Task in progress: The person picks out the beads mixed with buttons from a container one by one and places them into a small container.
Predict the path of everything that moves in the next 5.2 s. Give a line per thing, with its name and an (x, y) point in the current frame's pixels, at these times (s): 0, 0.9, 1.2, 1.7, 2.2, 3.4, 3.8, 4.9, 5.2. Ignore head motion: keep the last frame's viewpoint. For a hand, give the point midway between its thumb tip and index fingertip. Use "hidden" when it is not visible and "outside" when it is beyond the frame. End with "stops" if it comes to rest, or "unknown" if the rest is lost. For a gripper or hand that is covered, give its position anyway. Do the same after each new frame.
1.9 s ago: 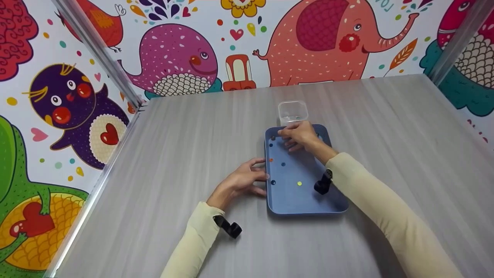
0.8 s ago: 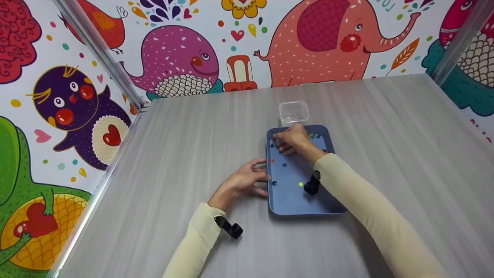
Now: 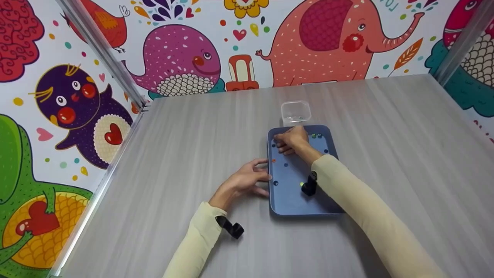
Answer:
small brown bead: (276, 139) (276, 137) (276, 138) (280, 134) (284, 129) (294, 115) (297, 115) hidden hidden
right hand: (276, 143) (276, 141) (277, 141) (280, 137) (286, 131) (297, 119) (300, 119) (297, 123) (296, 125)

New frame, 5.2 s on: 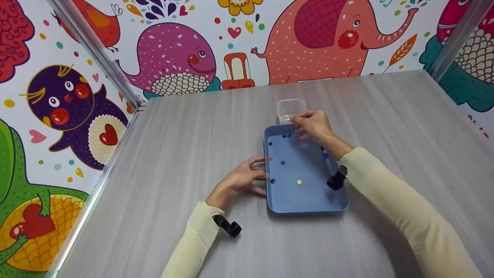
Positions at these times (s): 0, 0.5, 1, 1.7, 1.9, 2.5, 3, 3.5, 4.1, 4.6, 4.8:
right hand: (292, 123) (290, 133) (289, 137) stops

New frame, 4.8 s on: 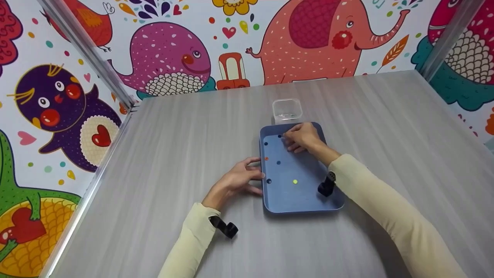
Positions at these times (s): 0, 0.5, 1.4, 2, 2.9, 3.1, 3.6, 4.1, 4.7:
small blue bead: (284, 136) (286, 133) (288, 122) (290, 114) (290, 115) (290, 115) (286, 115) (281, 115) (281, 115)
right hand: (285, 139) (287, 137) (289, 125) (292, 118) (292, 119) (291, 118) (294, 114) (302, 121) (314, 139)

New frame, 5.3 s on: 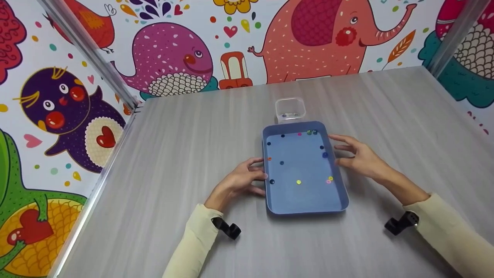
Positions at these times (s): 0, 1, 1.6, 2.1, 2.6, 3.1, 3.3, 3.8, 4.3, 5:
left hand: (265, 171) (265, 171) (265, 172) (263, 169) (269, 160) (283, 149) (287, 146) (293, 138) (299, 135) (302, 135)

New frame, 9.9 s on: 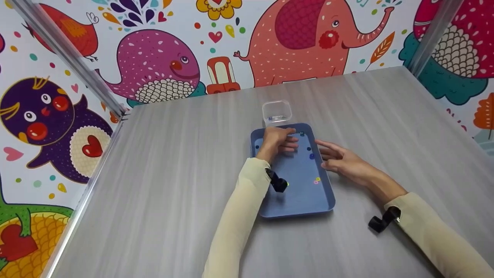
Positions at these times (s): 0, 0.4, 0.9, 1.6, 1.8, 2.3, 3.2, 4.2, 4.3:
small green bead: (296, 132) (291, 128) (285, 120) (279, 116) (279, 116) (279, 117) hidden (284, 117) (284, 117)
left hand: (293, 135) (288, 130) (284, 125) (277, 119) (277, 118) (277, 119) (284, 119) (297, 131) (298, 132)

